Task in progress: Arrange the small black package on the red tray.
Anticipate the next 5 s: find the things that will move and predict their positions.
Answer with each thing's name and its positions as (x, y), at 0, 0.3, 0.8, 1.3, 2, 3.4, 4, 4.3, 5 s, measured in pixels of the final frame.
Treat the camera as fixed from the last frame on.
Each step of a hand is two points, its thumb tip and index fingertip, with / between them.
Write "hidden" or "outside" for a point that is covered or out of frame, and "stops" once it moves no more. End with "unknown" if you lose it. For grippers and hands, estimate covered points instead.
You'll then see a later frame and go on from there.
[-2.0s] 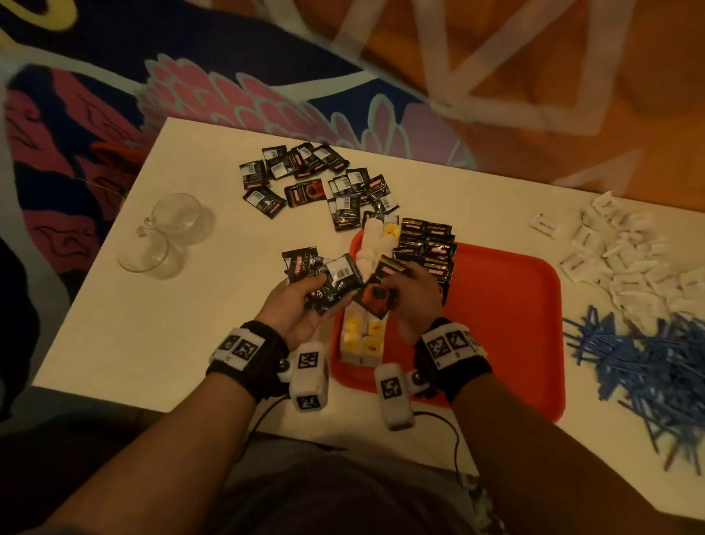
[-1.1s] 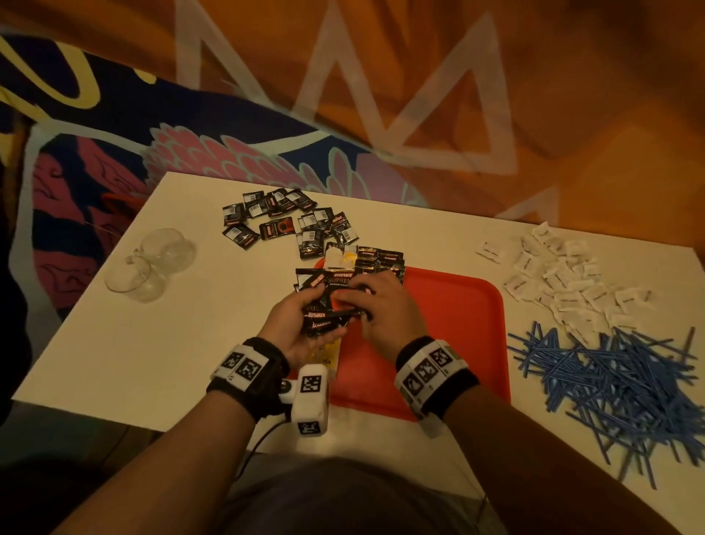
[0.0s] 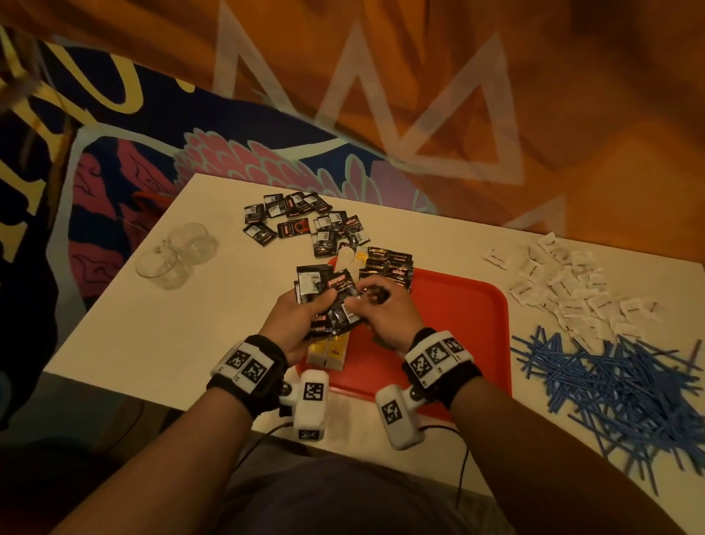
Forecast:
bunch of small black packets: (326, 300) (308, 292) (282, 273) (289, 278) (278, 288) (330, 294) (337, 282) (330, 278) (293, 269)
left hand: (333, 292)/(335, 283) (316, 274)/(329, 280) (293, 263)/(306, 268) (287, 261)/(300, 262) (278, 267)/(293, 271) (294, 253)/(287, 244) (314, 258)/(319, 257) (319, 268)/(333, 267) (298, 263)/(313, 251)
right hand: (347, 297)/(352, 290) (359, 286)/(365, 280) (284, 290)/(298, 274) (298, 282)/(305, 269) (306, 250)/(305, 239) (337, 253)/(328, 258) (335, 255)/(342, 231) (326, 256)/(325, 229) (277, 293)/(283, 245)

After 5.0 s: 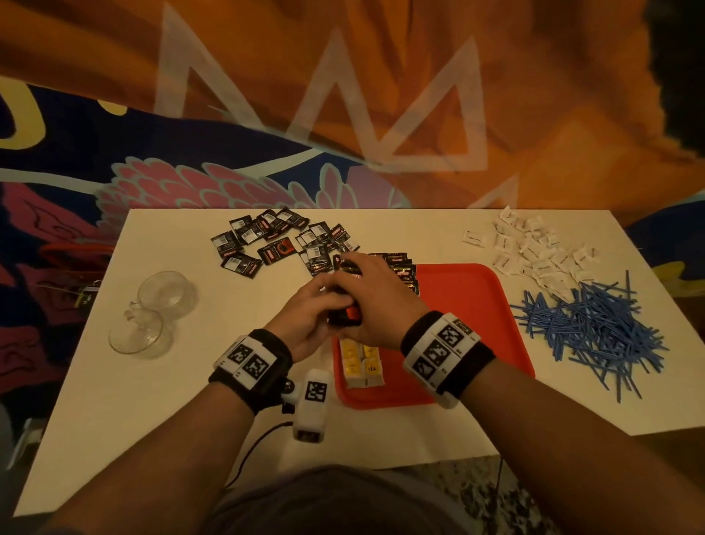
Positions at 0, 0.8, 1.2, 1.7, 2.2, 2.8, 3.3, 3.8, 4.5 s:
bunch of small black packets: (345, 304) (357, 305) (382, 293) (380, 290) (368, 300) (300, 343) (290, 352) (300, 348) (356, 298)
small black packet: hidden hidden hidden (401, 318) (392, 330) (384, 312) (381, 310) (384, 312) hidden
left hand: (354, 297)/(355, 279) (374, 298)/(381, 280) (391, 298)/(392, 276) (399, 299)/(398, 286) (391, 306)/(385, 296) (311, 327)/(308, 328) (301, 335)/(297, 340) (312, 331)/(305, 332) (374, 293)/(368, 293)
right hand: (336, 334)/(326, 281) (337, 352)/(339, 252) (396, 294)/(403, 288) (404, 329)/(407, 322) (403, 339)/(402, 336) (391, 319)/(394, 318) (389, 318)/(394, 321) (391, 317)/(397, 321) (371, 322)/(377, 315)

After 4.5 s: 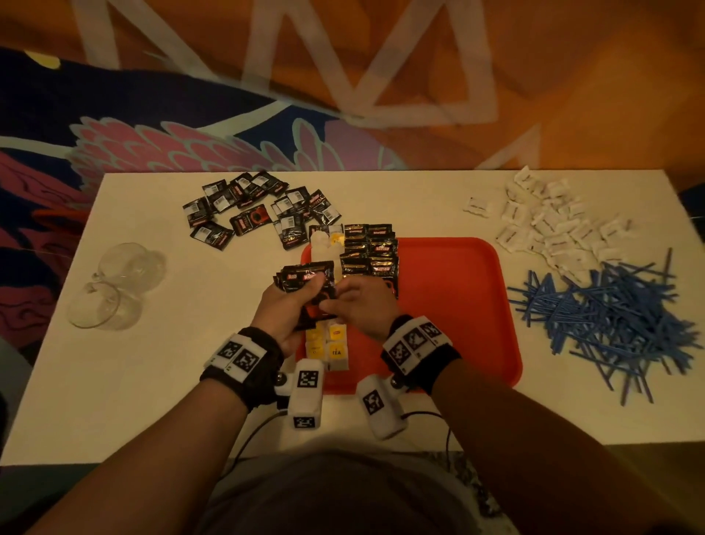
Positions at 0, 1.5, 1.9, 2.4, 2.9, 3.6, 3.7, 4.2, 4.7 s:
bunch of small black packets: (305, 282) hidden hidden (332, 275) (314, 259) (296, 274) (289, 269) (297, 265) (277, 299)
small black packet: (322, 300) (383, 290) (384, 291) (384, 291) hidden hidden hidden hidden hidden
small black packet: hidden hidden hidden hidden (340, 288) (320, 295) (318, 294) (323, 301) (356, 299)
left hand: (322, 278)/(324, 275) (347, 317)/(361, 284) (348, 320)/(361, 284) (342, 274)/(346, 287) (343, 258)/(340, 254) (318, 269)/(321, 268) (312, 257)/(316, 262) (319, 259)/(319, 265) (292, 282)/(297, 285)
right hand: (321, 309)/(328, 301) (391, 295)/(397, 294) (392, 296)/(399, 293) (393, 291)/(402, 288) (340, 290)/(346, 279) (329, 303)/(328, 294) (330, 304)/(330, 293) (335, 311)/(334, 300) (364, 308)/(369, 305)

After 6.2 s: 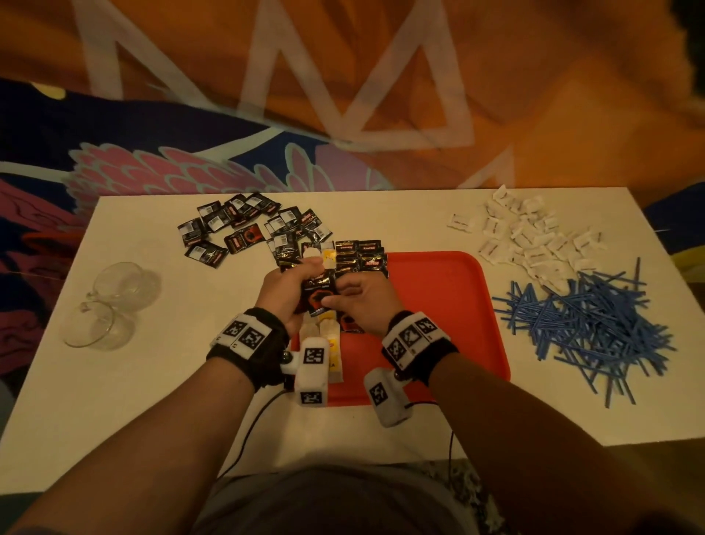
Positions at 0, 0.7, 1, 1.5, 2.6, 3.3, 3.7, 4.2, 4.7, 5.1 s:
bunch of small black packets: (293, 270) (307, 280) (303, 296) (286, 323) (321, 299) hidden hidden hidden hidden hidden
small black packet: (321, 292) (326, 302) (342, 303) (379, 317) hidden hidden (376, 314) stops
small black packet: hidden hidden hidden hidden hidden (335, 315) (342, 325) (350, 325) stops
left hand: (320, 267)/(323, 260) (329, 281)/(332, 272) (315, 270)/(324, 280) (290, 304)/(299, 305) (334, 286)/(331, 281) (332, 287)/(330, 283) (313, 292)/(315, 294) (300, 320)/(305, 317) (352, 320)/(341, 315) (350, 321)/(343, 314)
right hand: (325, 301)/(329, 298) (337, 311)/(339, 300) (355, 314)/(355, 305) (387, 328)/(393, 323) (339, 315)/(342, 313) (344, 326)/(344, 319) (354, 335)/(356, 330) (358, 332)/(368, 331) (377, 320)/(389, 315) (381, 313)/(395, 307)

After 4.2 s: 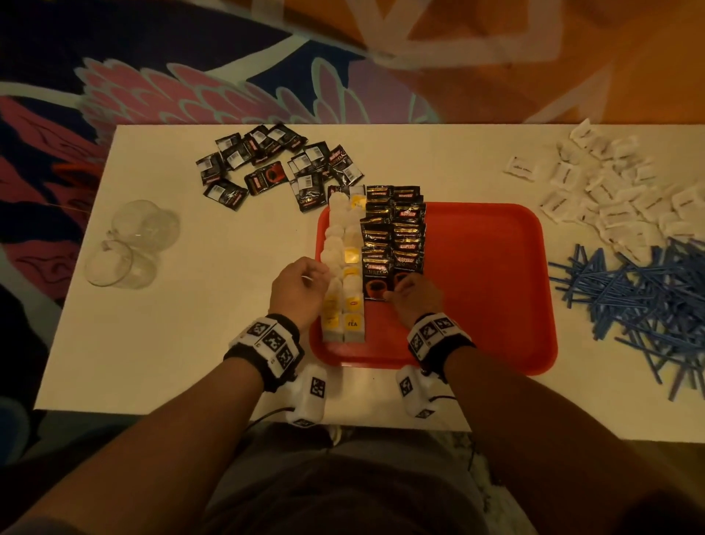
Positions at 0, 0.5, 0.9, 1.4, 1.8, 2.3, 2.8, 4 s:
bunch of small black packets: (308, 175) (308, 175) (308, 175) (308, 175) (304, 167) (254, 233) (246, 247) (239, 282)
small black packet with red cup: (266, 178) (266, 178) (266, 178) (266, 178) (266, 178) (205, 245) hidden (215, 317)
small black packet with barcode: (226, 194) (226, 194) (226, 194) (226, 194) (226, 194) (226, 194) (212, 207) hidden
left hand: (321, 275)/(327, 273) (379, 278)/(367, 271) (377, 279)/(370, 271) (329, 221)/(331, 190) (300, 210)/(331, 187) (269, 272)/(276, 237) (223, 239)/(217, 216) (212, 325)/(191, 295)
right hand: (385, 291)/(396, 291) (407, 279)/(422, 274) (412, 272)/(429, 266) (430, 275)/(441, 265) (417, 298)/(418, 292) (331, 276)/(334, 269) (265, 248)/(274, 220) (241, 289)/(250, 248)

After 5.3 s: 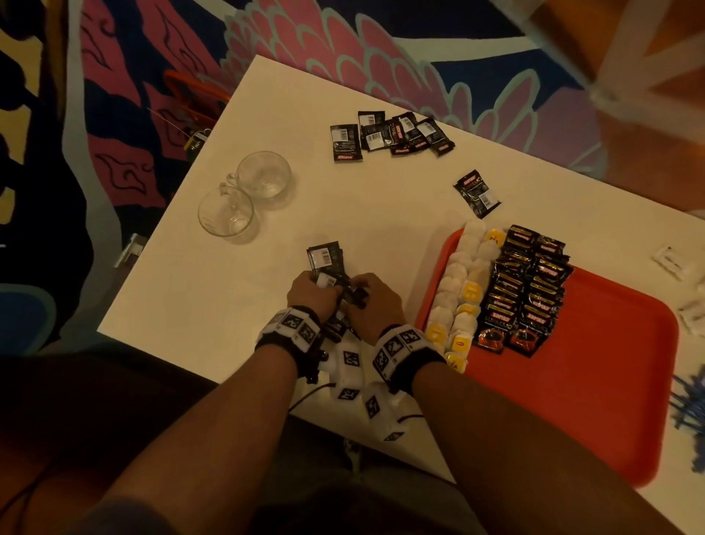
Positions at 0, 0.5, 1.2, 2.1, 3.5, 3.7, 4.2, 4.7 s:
bunch of small black packets: (334, 285) (361, 285) (416, 270) (424, 274) (455, 266) (453, 256) (452, 249) (519, 293)
left hand: (339, 287)/(325, 279) (372, 280)/(365, 274) (430, 253)/(457, 255) (427, 263)/(446, 264) (470, 247)/(486, 265) (461, 230)/(489, 253) (472, 250)/(484, 254) (543, 315)/(534, 272)
right hand: (344, 302)/(351, 283) (364, 274)/(365, 276) (423, 258)/(442, 239) (519, 253)/(518, 244) (551, 301)/(567, 242) (504, 294)/(527, 306) (570, 282)/(598, 277) (527, 342)/(538, 279)

